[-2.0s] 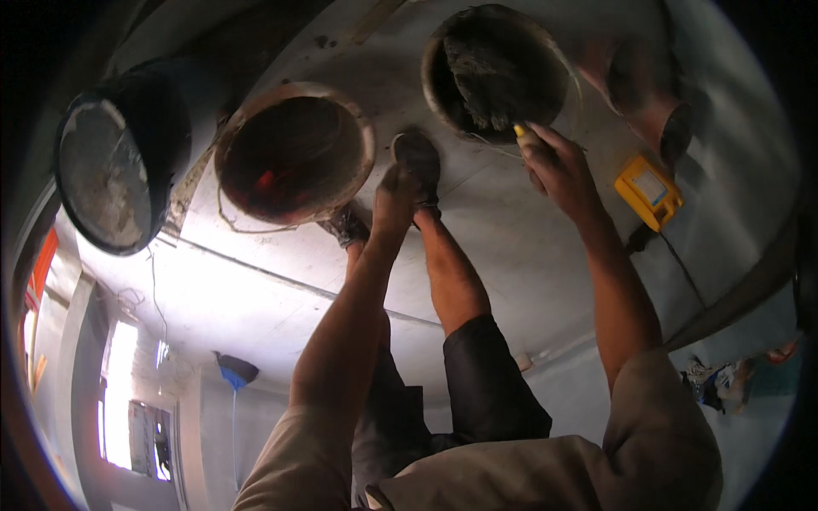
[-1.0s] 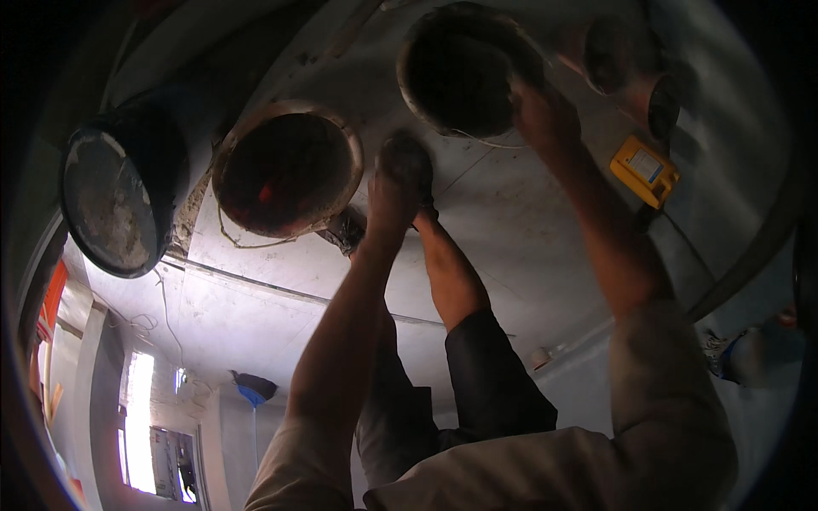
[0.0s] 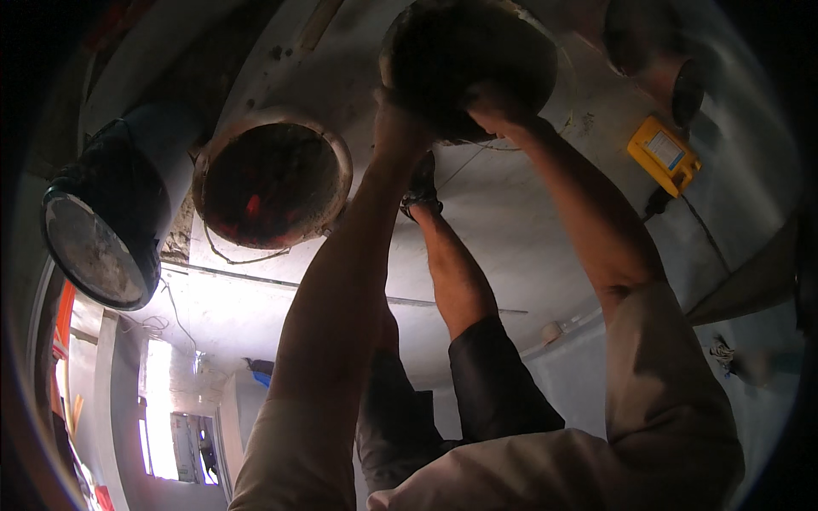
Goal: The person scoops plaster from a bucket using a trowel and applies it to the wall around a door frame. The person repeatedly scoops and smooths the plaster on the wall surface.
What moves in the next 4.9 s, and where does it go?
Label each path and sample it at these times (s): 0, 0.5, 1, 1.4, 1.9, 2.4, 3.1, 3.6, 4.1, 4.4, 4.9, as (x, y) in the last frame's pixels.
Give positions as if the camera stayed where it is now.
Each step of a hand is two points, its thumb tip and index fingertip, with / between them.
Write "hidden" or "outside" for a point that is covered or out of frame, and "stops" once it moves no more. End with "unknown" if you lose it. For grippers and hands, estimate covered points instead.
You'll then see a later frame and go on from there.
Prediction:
pointed trowel with yellow-collared handle: (460, 84) (455, 89) (479, 79) (362, 198) (444, 169) (484, 55) (506, 68) (513, 75) (477, 88) (461, 90) (460, 91)
pale bucket of dark plaster: (469, 66) (464, 64) (451, 71) (451, 71) (451, 71) (466, 66) (461, 66) (460, 73) (469, 81) (473, 73) (462, 67)
left hand: (426, 134)/(404, 109) (429, 114)/(392, 80) (406, 154)/(390, 129) (384, 272)/(375, 260) (403, 234)/(391, 218) (416, 96)/(379, 65) (421, 113)/(393, 92) (424, 124)/(395, 104) (423, 116)/(403, 96) (422, 109)/(405, 86) (410, 130)/(384, 101)
right hand: (459, 105)/(463, 109) (459, 105)/(459, 111) (514, 108)/(512, 96) (398, 237)/(395, 211) (442, 213)/(446, 180) (495, 80)/(493, 70) (522, 93)/(520, 84) (535, 107)/(535, 102) (484, 111)/(489, 111) (459, 106)/(467, 112) (495, 123)/(497, 127)

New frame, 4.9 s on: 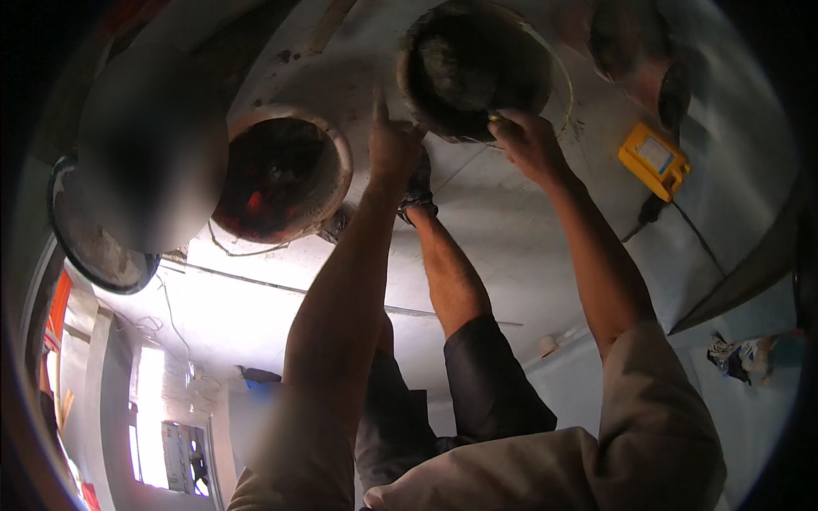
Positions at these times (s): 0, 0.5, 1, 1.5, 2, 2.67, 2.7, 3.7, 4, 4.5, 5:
pointed trowel with yellow-collared handle: (473, 97) (318, 180) (490, 127) (500, 91) (498, 117) (481, 120) (489, 119) (476, 103) (504, 117) (352, 177) (375, 149)
pale bucket of dark plaster: (474, 70) (474, 70) (474, 70) (487, 88) (488, 108) (494, 102) (496, 101) (487, 95) stops
left hand: (424, 130)/(402, 103) (362, 265)/(361, 256) (410, 205)/(402, 194) (433, 119)/(412, 109) (440, 140)/(419, 133) (450, 137)/(419, 116) (450, 137)/(419, 115) (434, 149)/(423, 132) (432, 179)/(423, 162) (296, 235)/(295, 226) (272, 212)/(287, 208)
right hand: (502, 127)/(504, 133) (356, 215)/(358, 196) (493, 177)/(502, 155) (513, 115)/(514, 101) (504, 131)/(504, 127) (484, 129)/(492, 128) (490, 131)/(498, 127) (483, 113)/(486, 124) (515, 146)/(519, 153) (389, 229)/(386, 204) (411, 166)/(403, 149)

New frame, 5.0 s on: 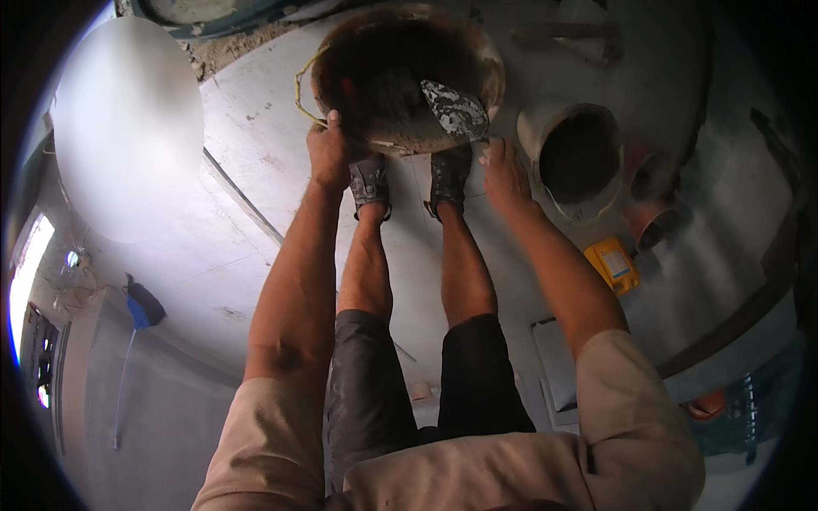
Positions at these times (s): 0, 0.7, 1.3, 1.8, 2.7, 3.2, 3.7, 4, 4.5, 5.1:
pointed trowel with yellow-collared handle: (468, 125) (471, 130) (509, 161) (414, 210) hidden hidden hidden hidden hidden hidden
plaster-stained orange bucket: (408, 80) (415, 81) (423, 81) (334, 200) (222, 401) (172, 420) (108, 393) (85, 384) (60, 365) (59, 349)
left hand: (338, 108)/(348, 117) (343, 102)/(356, 114) (378, 114)/(375, 114) (305, 258)/(305, 248) (245, 403)/(248, 399) (181, 427)/(191, 426) (108, 401)/(116, 400) (78, 385)/(85, 386) (56, 364)/(60, 362) (57, 354)/(60, 349)
right hand: (487, 159)/(493, 142) (479, 159)/(474, 172) (506, 202)/(511, 201) (463, 293)/(471, 258) (148, 71)/(164, 29) unknown

